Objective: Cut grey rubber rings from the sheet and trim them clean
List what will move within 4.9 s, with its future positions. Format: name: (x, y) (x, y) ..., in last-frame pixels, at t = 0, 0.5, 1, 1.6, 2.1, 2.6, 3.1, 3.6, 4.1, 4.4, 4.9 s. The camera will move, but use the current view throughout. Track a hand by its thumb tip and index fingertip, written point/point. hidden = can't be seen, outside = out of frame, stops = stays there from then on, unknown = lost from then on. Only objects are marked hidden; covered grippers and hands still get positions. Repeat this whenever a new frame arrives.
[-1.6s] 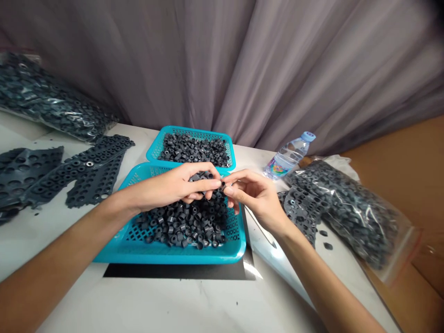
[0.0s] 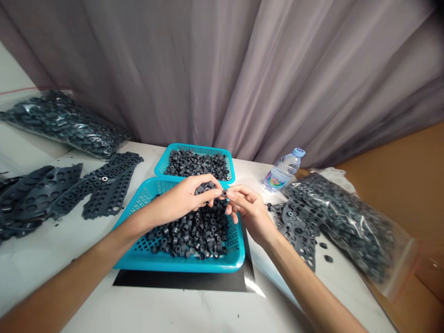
handful of grey rubber rings: (205, 190) (206, 190) (207, 192) (181, 205) (167, 211) (157, 214) (175, 221) (181, 243) (183, 247) (177, 250) (178, 250)
left hand: (227, 191)/(224, 195) (228, 193)/(222, 198) (226, 192)/(219, 198) (195, 207)/(190, 212) (183, 207)/(178, 213) (177, 213)/(172, 217) (194, 224)/(187, 229) (199, 220)/(196, 234) (200, 225)/(197, 239) (198, 233)/(198, 243) (204, 248)/(200, 253)
right hand: (228, 193)/(226, 195) (227, 194)/(225, 197) (221, 203)/(223, 207) (214, 212)/(217, 215) (202, 237)/(203, 241) (191, 244)/(200, 243) (198, 231)/(202, 235) (190, 247)/(196, 234) (196, 243)/(197, 244) (206, 242)/(208, 242) (206, 244)/(208, 246)

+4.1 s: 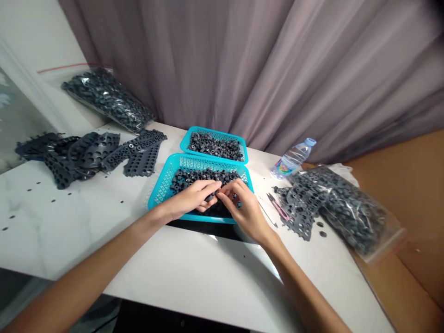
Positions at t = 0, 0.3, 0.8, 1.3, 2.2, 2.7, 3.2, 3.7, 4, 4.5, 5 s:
left hand: (225, 182)/(220, 195) (225, 185)/(222, 196) (229, 195)/(224, 202) (228, 193)/(225, 204) (230, 198)/(224, 206) (228, 194)/(224, 203) (228, 192)/(218, 201) (228, 193)/(219, 203) (228, 192)/(220, 203) (224, 186)/(218, 199) (226, 188)/(219, 200)
right hand: (221, 194)/(221, 197) (231, 191)/(229, 196) (231, 192)/(230, 198) (232, 192)/(231, 198) (231, 193)/(229, 198) (231, 195)/(228, 193) (224, 204)/(221, 201) (230, 196)/(226, 205) (232, 194)/(228, 205) (223, 199)/(221, 195) (220, 202)/(219, 205)

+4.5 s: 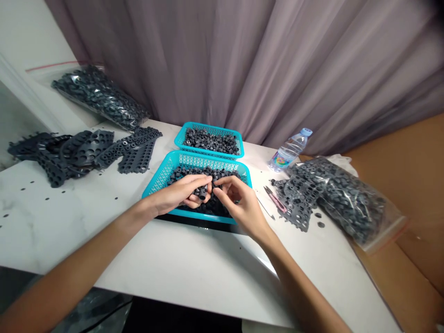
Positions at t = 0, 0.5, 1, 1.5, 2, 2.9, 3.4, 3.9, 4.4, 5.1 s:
left hand: (216, 178)/(210, 191) (217, 180)/(211, 192) (219, 184)/(212, 195) (218, 182)/(212, 193) (215, 180)/(211, 190) (215, 181)/(212, 192) (215, 180)/(211, 192) (214, 181)/(212, 193) (214, 179)/(211, 191) (207, 173)/(207, 182)
right hand: (214, 190)/(214, 188) (211, 193)/(211, 196) (219, 184)/(218, 190) (221, 183)/(220, 186) (218, 190)/(218, 183) (223, 183)/(222, 186) (229, 181)/(226, 184) (228, 180)/(224, 185) (227, 180)/(225, 182) (201, 202)/(195, 200)

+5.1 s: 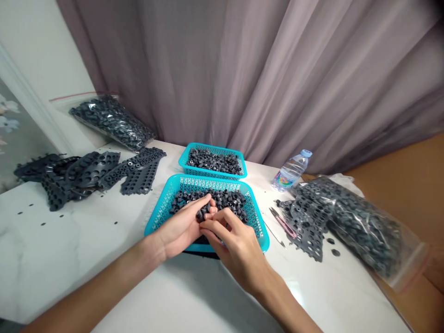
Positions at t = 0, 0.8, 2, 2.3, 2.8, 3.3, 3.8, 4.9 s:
handful of grey rubber rings: (203, 212) (205, 205) (205, 207) (206, 208) (210, 212) (212, 213) stops
left hand: (213, 195)/(214, 205) (218, 197)/(214, 210) (223, 203)/(220, 213) (224, 205)/(225, 213) (229, 211)/(228, 216) (230, 215)/(223, 216) (231, 218)/(225, 221) (228, 217)/(223, 221)
right hand: (207, 229)/(200, 226) (228, 209)/(227, 209) (237, 204)/(228, 202) (235, 206)/(229, 205) (234, 207)/(229, 217) (232, 209)/(232, 220) stops

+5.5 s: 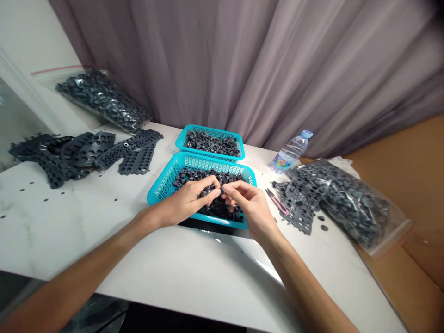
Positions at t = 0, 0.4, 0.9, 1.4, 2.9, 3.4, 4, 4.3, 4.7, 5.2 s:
handful of grey rubber rings: (207, 191) (206, 190) (200, 189) (196, 181) (265, 192) (261, 194) stops
grey rubber ring: (222, 188) (225, 185) (221, 185) (223, 184) (281, 192) (278, 195) (277, 196) (278, 198) (278, 198) (274, 197)
left hand: (221, 191)/(218, 197) (220, 189)/(216, 196) (219, 182)/(212, 193) (210, 162)/(193, 184) (280, 191)/(282, 197) (276, 194)/(276, 199) (273, 196)/(273, 196) (273, 197)/(271, 198) stops
right hand: (223, 187)/(223, 194) (227, 183)/(225, 188) (223, 188)/(221, 186) (222, 188)/(222, 183) (281, 198)/(282, 189) (279, 199)/(281, 196) (281, 202)/(283, 195) (281, 204)/(284, 193) (281, 203)/(281, 195) (279, 200)/(274, 196)

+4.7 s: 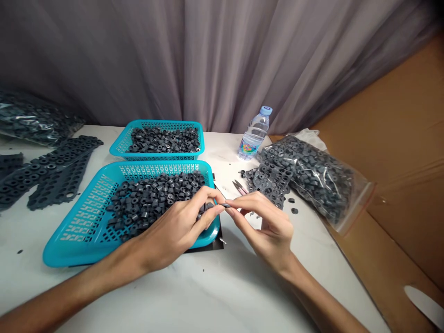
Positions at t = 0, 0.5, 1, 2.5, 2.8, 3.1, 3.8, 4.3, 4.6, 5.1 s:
handful of grey rubber rings: (206, 208) (204, 206) (206, 208) (200, 202) stops
grey rubber ring: (226, 205) (224, 203) (225, 207) (215, 201) stops
pink-handled snips: (242, 191) (242, 191) (240, 189) (235, 207) stops
left hand: (220, 206)/(221, 206) (218, 202)/(220, 204) (217, 206)/(220, 205) (213, 198)/(212, 204) (213, 199)/(213, 205) (216, 200)/(214, 208) stops
right hand: (231, 210)/(225, 205) (231, 205)/(225, 201) (235, 194)/(237, 185) (231, 212)/(221, 192) (232, 212)/(222, 194) (233, 213)/(222, 193) stops

